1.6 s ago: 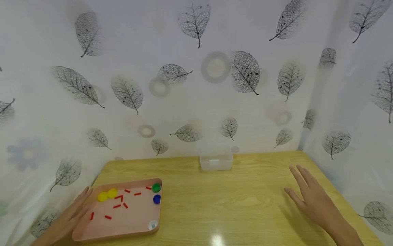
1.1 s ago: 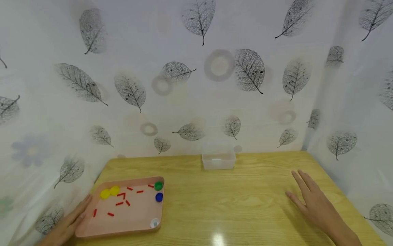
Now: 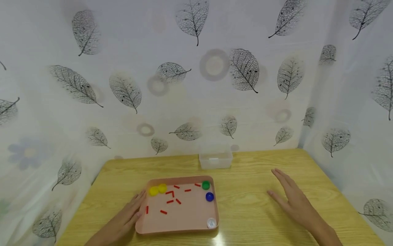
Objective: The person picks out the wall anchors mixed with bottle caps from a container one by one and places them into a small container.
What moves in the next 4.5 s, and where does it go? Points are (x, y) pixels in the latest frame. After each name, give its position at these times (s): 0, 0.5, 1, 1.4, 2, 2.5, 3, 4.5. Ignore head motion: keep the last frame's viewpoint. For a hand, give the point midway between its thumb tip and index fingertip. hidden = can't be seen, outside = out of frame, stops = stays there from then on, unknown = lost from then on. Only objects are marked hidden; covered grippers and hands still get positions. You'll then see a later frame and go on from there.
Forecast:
pink plastic tray: (178, 204) (212, 203) (219, 200) (224, 198) stops
red wall anchor: (179, 201) (179, 201) (179, 201) (179, 201) (179, 201) (179, 201) (218, 193) (226, 182)
left hand: (144, 202) (177, 199) unknown
right hand: (270, 180) (258, 179) (243, 181) (236, 180) (225, 180) (222, 190) (220, 195) (229, 186)

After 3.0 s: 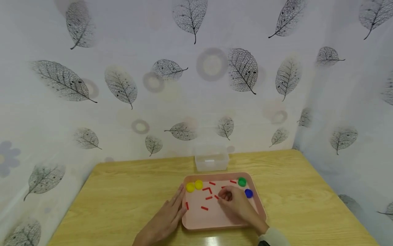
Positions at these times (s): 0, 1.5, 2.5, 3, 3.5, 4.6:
red wall anchor: (217, 197) (228, 189) (220, 159) (218, 153) hidden hidden
right hand: (218, 199) (227, 190) (221, 159) (218, 155) (218, 155) (222, 170)

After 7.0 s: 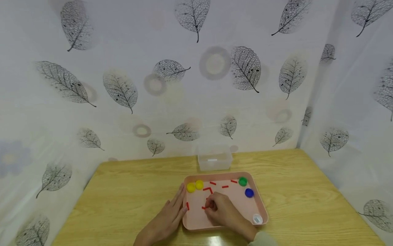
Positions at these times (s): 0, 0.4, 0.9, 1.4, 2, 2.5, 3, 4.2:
red wall anchor: (204, 208) (205, 209) (205, 208) (205, 203) (213, 192) (221, 176) (222, 161) (218, 149)
right hand: (205, 210) (205, 210) (205, 210) (205, 205) (214, 194) (222, 179) (224, 163) (219, 151)

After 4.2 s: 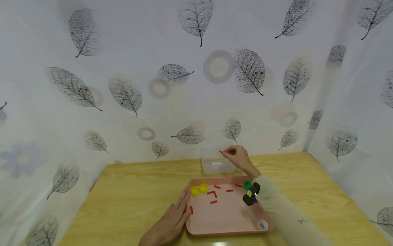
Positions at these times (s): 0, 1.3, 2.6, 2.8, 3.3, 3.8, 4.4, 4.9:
red wall anchor: (222, 152) (219, 161) stops
red wall anchor: (192, 210) (192, 210) (192, 210) (192, 210) (192, 210) (188, 204) (191, 201) (200, 192)
right hand: (223, 154) (218, 172) (193, 202) (191, 205) (190, 205) (186, 206) (190, 203) (198, 194)

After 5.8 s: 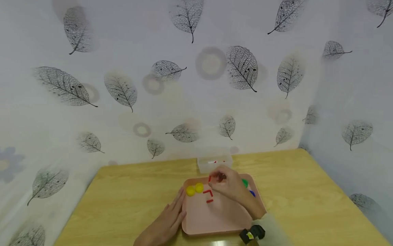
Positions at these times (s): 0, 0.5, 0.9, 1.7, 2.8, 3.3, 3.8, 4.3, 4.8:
red wall anchor: (209, 178) (214, 151) (214, 152) (210, 155) stops
right hand: (209, 181) (214, 154) (215, 154) (214, 160) (211, 195) (210, 200) stops

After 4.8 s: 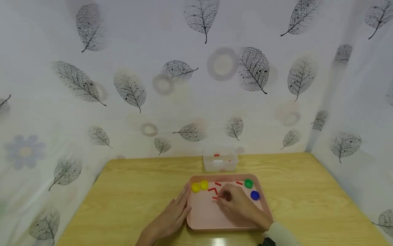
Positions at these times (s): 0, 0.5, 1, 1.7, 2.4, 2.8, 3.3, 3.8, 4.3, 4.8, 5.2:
red wall anchor: (216, 198) (223, 184) (234, 170) (228, 153) (221, 159) stops
right hand: (217, 200) (225, 187) (235, 173) (231, 156) (226, 156) (228, 158) (238, 163) (240, 174) (236, 183) (232, 188) (230, 190)

